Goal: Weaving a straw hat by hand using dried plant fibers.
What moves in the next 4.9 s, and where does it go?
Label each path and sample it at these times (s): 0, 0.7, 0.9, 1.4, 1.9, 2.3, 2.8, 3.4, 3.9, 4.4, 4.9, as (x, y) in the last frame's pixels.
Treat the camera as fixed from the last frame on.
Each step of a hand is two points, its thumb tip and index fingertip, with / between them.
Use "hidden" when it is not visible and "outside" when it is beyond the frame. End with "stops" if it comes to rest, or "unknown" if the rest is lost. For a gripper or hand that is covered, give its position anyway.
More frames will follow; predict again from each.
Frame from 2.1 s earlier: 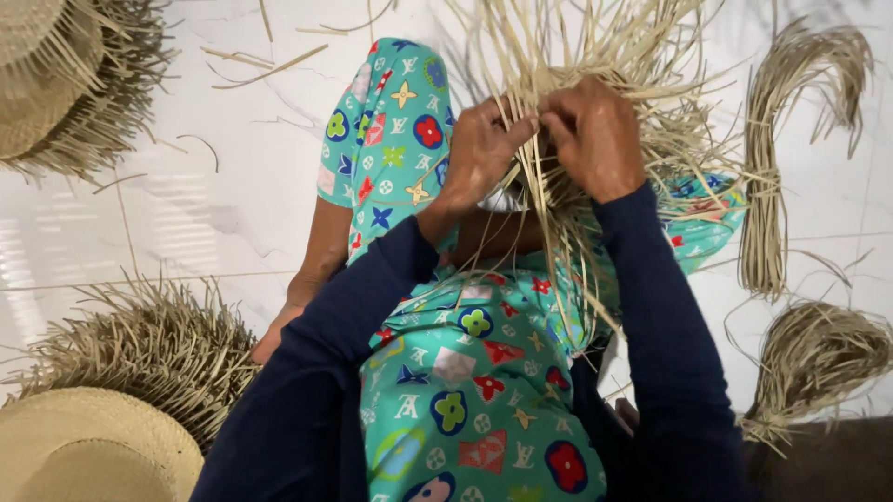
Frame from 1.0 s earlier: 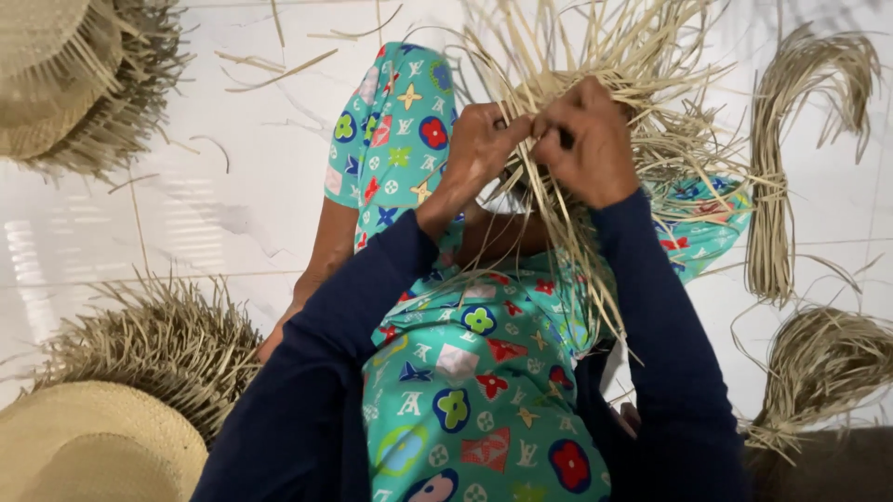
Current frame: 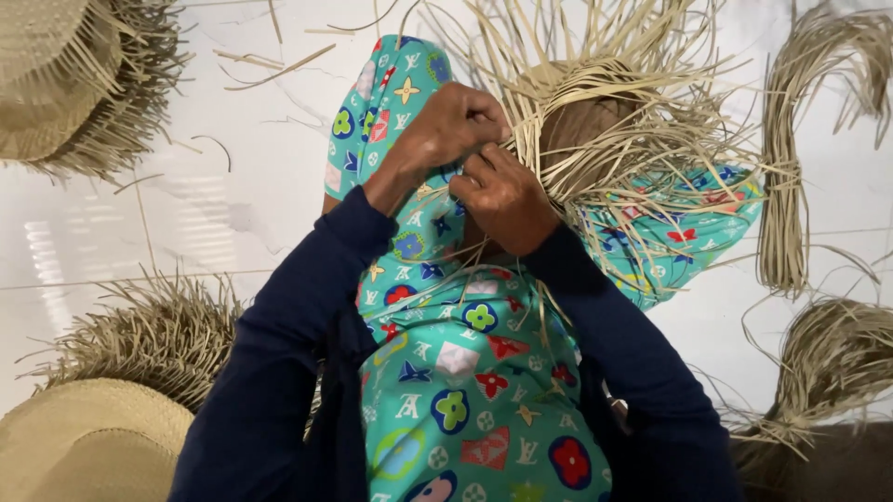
left hand: (503, 134)/(503, 137) (506, 134)/(506, 139) (510, 132)/(510, 136) (510, 135)/(505, 146) (506, 136)/(510, 141) (505, 136)/(499, 145) (510, 126)/(512, 137) (509, 127)/(505, 133) (516, 126)/(502, 145) (516, 118)/(501, 140) (523, 124)/(495, 146)
right hand: (467, 181)/(467, 189) (568, 174)/(545, 160) (561, 171)/(550, 127) (546, 137)/(534, 121) (524, 131)/(533, 119) (513, 104)/(514, 120) (517, 131)/(529, 138) (519, 118)/(531, 109) (516, 98)/(527, 107) (521, 117)/(537, 132) (538, 71)/(542, 90)

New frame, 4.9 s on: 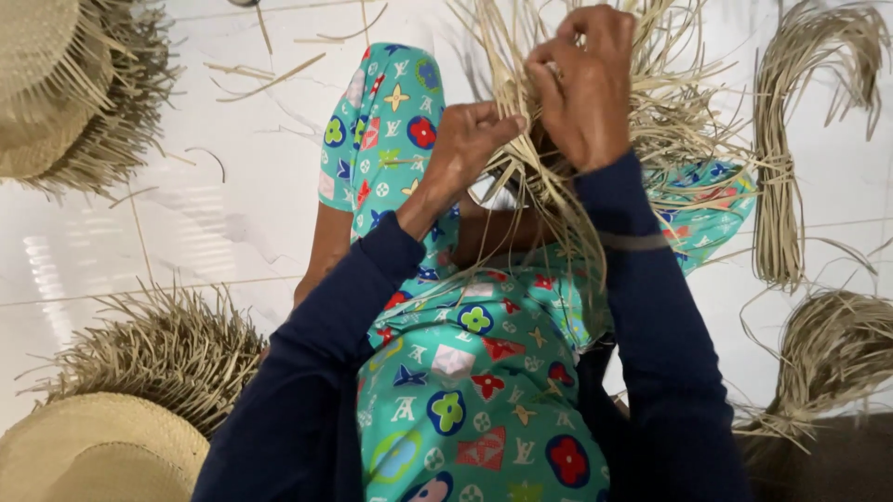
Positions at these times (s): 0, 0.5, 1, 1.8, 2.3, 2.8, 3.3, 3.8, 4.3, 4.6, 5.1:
left hand: (521, 125)/(494, 148) (525, 125)/(517, 129) (529, 115)/(510, 143) (530, 121)/(525, 136) (531, 119)/(530, 134) (530, 121)/(525, 118) (527, 114)/(504, 136) (528, 118)/(532, 118) (527, 112)/(493, 126) (517, 119)/(497, 128) (484, 138)/(492, 140)
right hand: (535, 72)/(540, 91) (537, 104)/(544, 103) (545, 156)/(551, 166) (562, 104)/(562, 99) (557, 118)/(558, 113) (600, 62)/(579, 75) unknown

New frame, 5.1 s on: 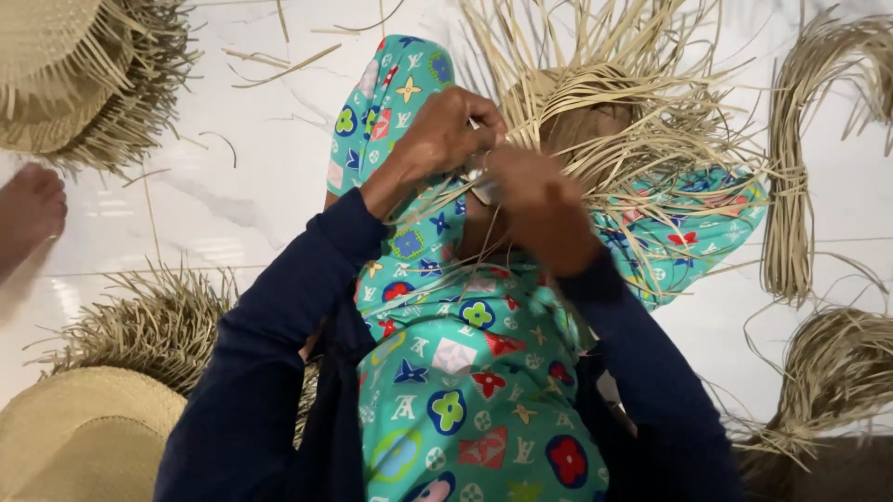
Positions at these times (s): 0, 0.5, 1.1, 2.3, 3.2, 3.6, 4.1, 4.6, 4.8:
left hand: (494, 140)/(502, 142) (501, 143)/(501, 144) (502, 146)/(494, 154) (502, 141)/(501, 148) (511, 135)/(504, 145) (511, 136)/(505, 148) (519, 133)/(524, 128) (516, 139)/(522, 123) (512, 128)/(521, 126)
right hand: (497, 199)/(485, 173) (561, 146)/(553, 113) (522, 137)/(518, 129) (521, 125)/(515, 122) (516, 109)/(532, 97) (526, 125)/(532, 123) (537, 113)/(547, 113) (546, 116)/(544, 100) (546, 114)/(544, 97)

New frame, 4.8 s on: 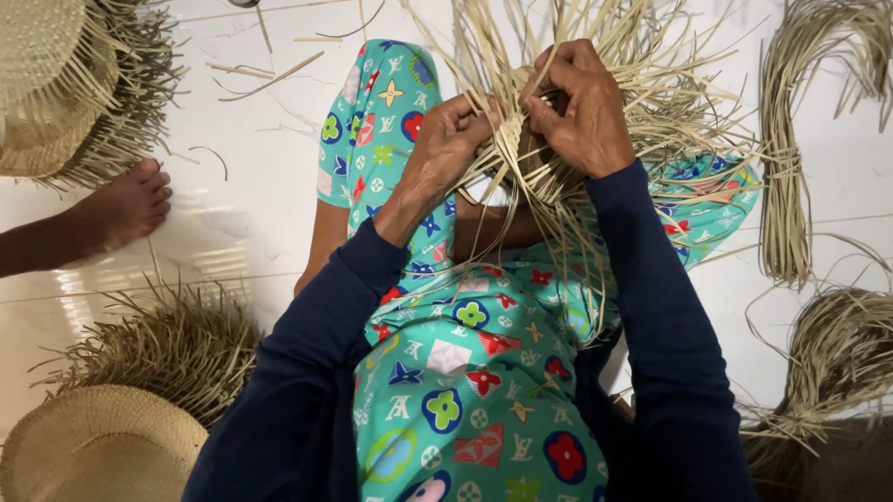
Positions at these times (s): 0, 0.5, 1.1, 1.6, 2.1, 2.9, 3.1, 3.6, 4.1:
left hand: (497, 123)/(505, 120) (501, 127)/(508, 117) (504, 124)/(504, 131) (505, 117)/(508, 127) (506, 119)/(509, 121) (507, 121)/(509, 120) (509, 119)/(502, 130) (503, 116)/(501, 123) (519, 113)/(486, 141)
right hand: (531, 107)/(528, 89) (509, 123)/(511, 107) (508, 88)/(514, 95) (516, 134)/(529, 143) (517, 80)/(528, 85) (517, 103)/(526, 99) (513, 81)/(531, 89) (515, 137)/(497, 122) (533, 214)/(519, 244)

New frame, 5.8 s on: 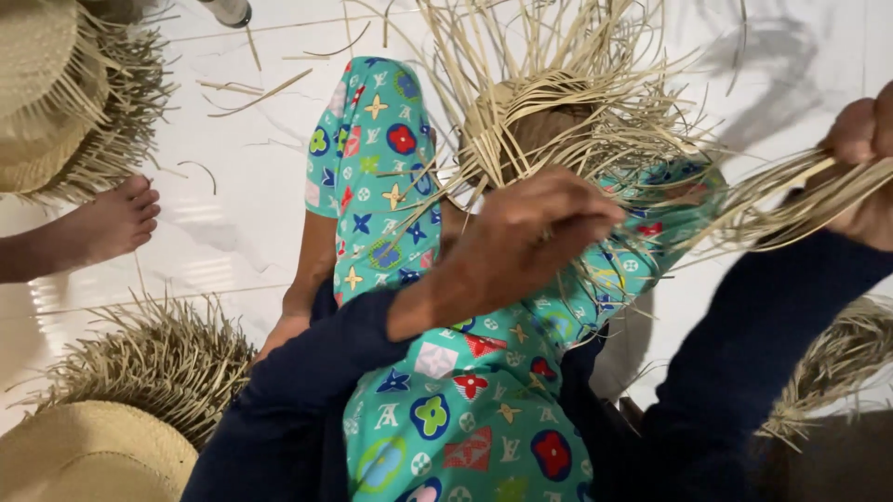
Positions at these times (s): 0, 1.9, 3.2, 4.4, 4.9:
long tied bundle of straw: (844, 181) (786, 223) stops
single straw strand: hidden (217, 241) (340, 236) (367, 171) (291, 127)
flat bamboo scraper stick: hidden (705, 251) (460, 224) hidden hidden
left hand: (596, 229)/(612, 215) (68, 272)/(58, 244) (431, 267)/(456, 272) (330, 202)/(330, 195) (210, 121)/(209, 116)
right hand: outside/(886, 151) (741, 223)/(770, 231) (481, 255)/(485, 272) (458, 236)/(425, 166) (795, 225)/(798, 240)

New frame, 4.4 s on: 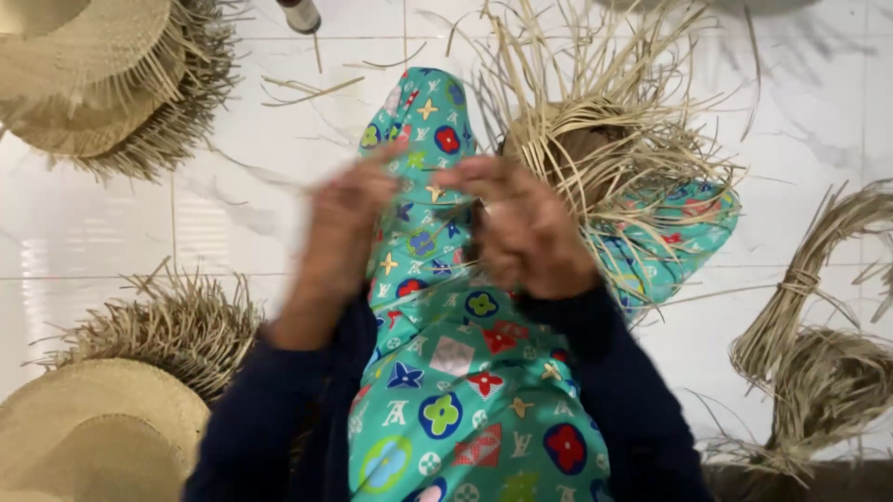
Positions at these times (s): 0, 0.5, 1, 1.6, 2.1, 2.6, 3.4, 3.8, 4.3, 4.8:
single straw strand: (421, 170) (345, 131) (537, 124) (533, 169) (527, 200) (471, 201) (369, 249) (316, 265) (363, 262) (341, 266)
flat bamboo scraper stick: hidden hidden (506, 214) (492, 168) (639, 194) (775, 193) (532, 163) (723, 287) (613, 191) (789, 233)
left hand: (381, 196)/(382, 190) (278, 117)/(278, 112) (410, 140)/(414, 141) (400, 166)/(403, 172) (240, 155)/(223, 169) (101, 215)/(87, 224) (498, 230)/(508, 189) (411, 220)/(434, 214) (512, 231)/(521, 233) (442, 229)/(446, 236)
right hand: (502, 234)/(476, 169) (812, 267)/(814, 281) (538, 246)/(517, 211) (491, 177)/(482, 204) (656, 192)/(627, 233) (811, 165)/(771, 213) (546, 175)/(539, 213) (799, 213)/(803, 203) (587, 196)/(578, 196) (828, 192)/(820, 147)

